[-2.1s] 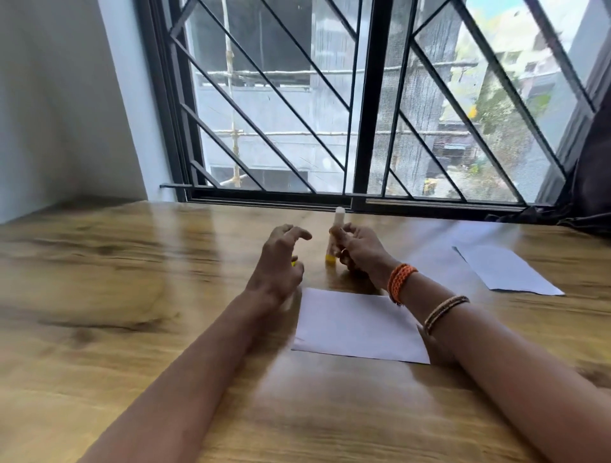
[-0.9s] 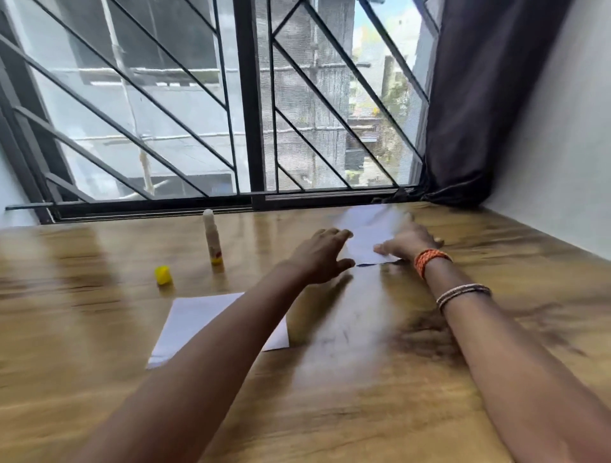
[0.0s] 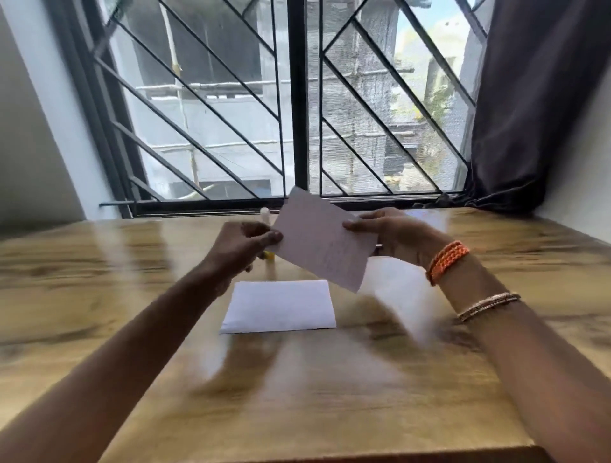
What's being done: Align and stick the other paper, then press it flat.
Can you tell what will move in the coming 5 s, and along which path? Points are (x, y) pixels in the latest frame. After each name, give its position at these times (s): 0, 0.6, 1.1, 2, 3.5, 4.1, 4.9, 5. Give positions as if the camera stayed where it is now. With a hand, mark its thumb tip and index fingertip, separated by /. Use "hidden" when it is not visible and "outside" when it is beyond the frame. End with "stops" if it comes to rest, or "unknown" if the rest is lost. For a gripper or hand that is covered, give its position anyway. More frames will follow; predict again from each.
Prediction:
white paper sheet: (323, 239) (277, 279) (277, 290) (270, 302) (271, 291) (269, 304) stops
left hand: (281, 237)/(282, 244) (243, 285)/(240, 284) (215, 293)/(223, 286) (224, 296)/(232, 280) (225, 298)/(230, 281) (222, 297)/(232, 281) (220, 293)/(232, 281) (226, 299)/(233, 284)
right hand: (343, 227)/(338, 229) (311, 265)/(320, 267) (313, 281)/(322, 281) (308, 288)/(320, 282) (307, 282)/(318, 280) (304, 288)/(315, 284) stops

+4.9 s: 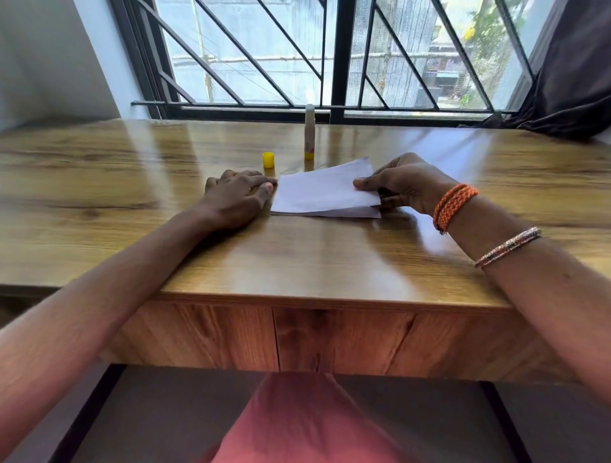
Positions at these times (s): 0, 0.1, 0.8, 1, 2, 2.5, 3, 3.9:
white paper sheet: (325, 189) (325, 189) (325, 193) (326, 192) (326, 196) (324, 195) (322, 193) (311, 187)
left hand: (270, 183)/(278, 175) (277, 187)/(279, 178) (282, 203)/(270, 164) (284, 203)/(283, 169) (286, 211)/(292, 183) (287, 212)/(279, 171) (292, 213)/(278, 155) (288, 212)/(275, 160)
right hand: (353, 184)/(362, 184) (352, 185)/(361, 184) (350, 189)/(363, 190) (350, 188)/(365, 189) (322, 209)/(345, 151) (363, 203)/(385, 155) (347, 172)/(396, 142) (265, 191)/(308, 133)

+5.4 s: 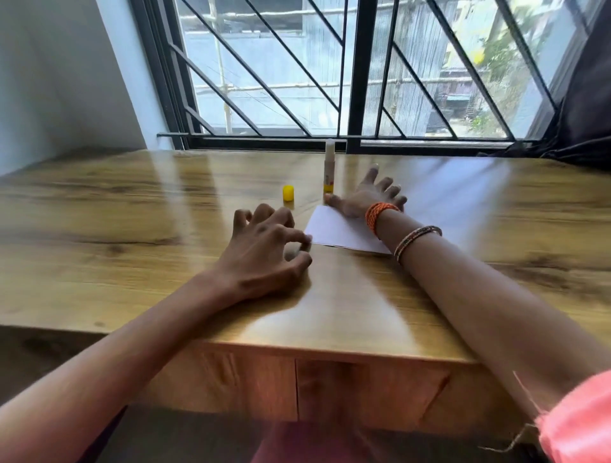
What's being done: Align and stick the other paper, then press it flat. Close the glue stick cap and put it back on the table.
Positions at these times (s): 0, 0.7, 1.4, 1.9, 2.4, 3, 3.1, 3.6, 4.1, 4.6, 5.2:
white paper sheet: (346, 229) (385, 223) (436, 250) (496, 250) stops
glue stick: (329, 167) (329, 167) (329, 167) (329, 167) (329, 167) (327, 138) (326, 136) (330, 137) (331, 141) (326, 138) (330, 143)
left hand: (311, 251)/(316, 238) (344, 219)/(333, 197) (419, 254)/(395, 241) (387, 203)/(377, 188) (334, 179)/(315, 163) (337, 136)/(342, 143) (334, 131)/(340, 142) (337, 131)/(344, 143) (337, 136)/(345, 146) (339, 139)/(343, 137) (339, 145)/(346, 143)
right hand: (326, 199)/(378, 166) (329, 229)/(333, 199) (434, 237)/(442, 216) (448, 187)/(465, 178) (350, 185)/(352, 177) (347, 138)/(356, 140) (337, 141)/(350, 141) (341, 151)/(345, 146) (339, 150)/(347, 148) (344, 138)/(354, 146) (346, 151)/(352, 146)

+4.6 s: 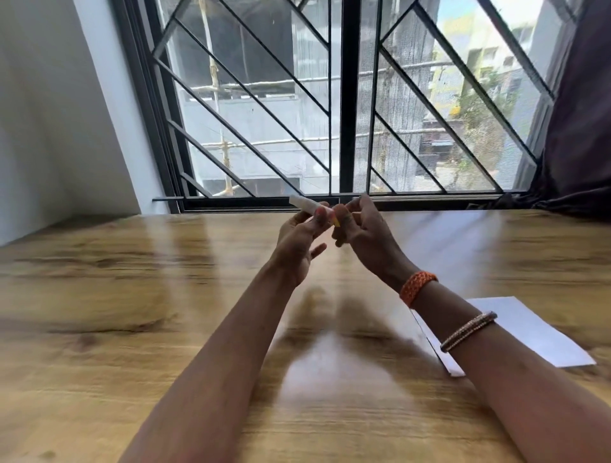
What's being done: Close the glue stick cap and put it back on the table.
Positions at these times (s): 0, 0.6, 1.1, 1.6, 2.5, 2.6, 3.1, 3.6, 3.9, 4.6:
left hand: (329, 208)/(333, 206) (329, 213)/(336, 211) (325, 206)/(336, 204) (319, 216)/(326, 205) (323, 212)/(330, 204) (324, 211)/(331, 204) (323, 195)/(333, 208) (316, 198)/(325, 212) stops
right hand: (334, 208)/(343, 216) (336, 220)/(342, 215) (332, 225)/(336, 217) (327, 217)/(338, 215) (321, 216)/(334, 214) (331, 221)/(332, 214) (332, 218)/(335, 214) (330, 229)/(324, 218) (320, 224)/(337, 217) (322, 226)/(334, 222)

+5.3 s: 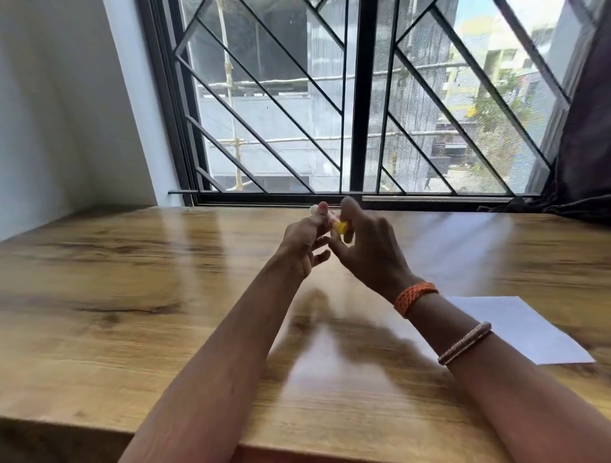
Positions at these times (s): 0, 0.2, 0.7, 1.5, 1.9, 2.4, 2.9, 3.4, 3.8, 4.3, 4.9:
glue stick: (329, 220) (326, 227) (324, 218) (320, 224) (329, 219) (304, 217) (255, 247) (270, 247) (276, 246) (306, 243) (319, 245)
yellow glue stick cap: hidden hidden hidden hidden hidden (289, 254) (289, 254) (289, 243) (299, 236) (325, 241) (333, 235)
left hand: (330, 204)/(337, 220) (330, 209)/(329, 227) (324, 196)/(331, 217) (321, 206)/(322, 223) (326, 207)/(333, 224) (307, 209)/(309, 221) (266, 235)/(259, 237) (280, 246)/(275, 238) (287, 246)/(284, 233) (310, 249)/(312, 235) (328, 248)/(318, 232)
right hand: (333, 226)/(338, 220) (327, 237)/(326, 225) (336, 227)/(333, 214) (324, 232)/(328, 223) (328, 216)/(342, 221) (308, 237)/(323, 225) (283, 258)/(297, 247) (281, 242)/(295, 241) (295, 245)/(293, 232) (321, 243)/(325, 244) (359, 204)/(348, 244)

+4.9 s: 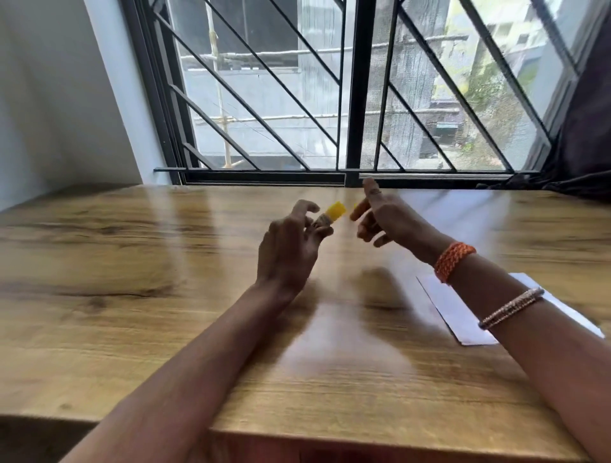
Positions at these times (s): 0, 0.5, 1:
white paper sheet: (496, 307) (496, 307) (398, 245)
glue stick: (320, 222) (356, 244) (340, 222)
yellow glue stick cap: (335, 211) (363, 227) (342, 206)
left hand: (330, 226)/(319, 209) (362, 247)/(358, 240) (353, 229)/(343, 214)
right hand: (364, 177)/(351, 221) (482, 303)/(460, 270) (388, 250)/(387, 228)

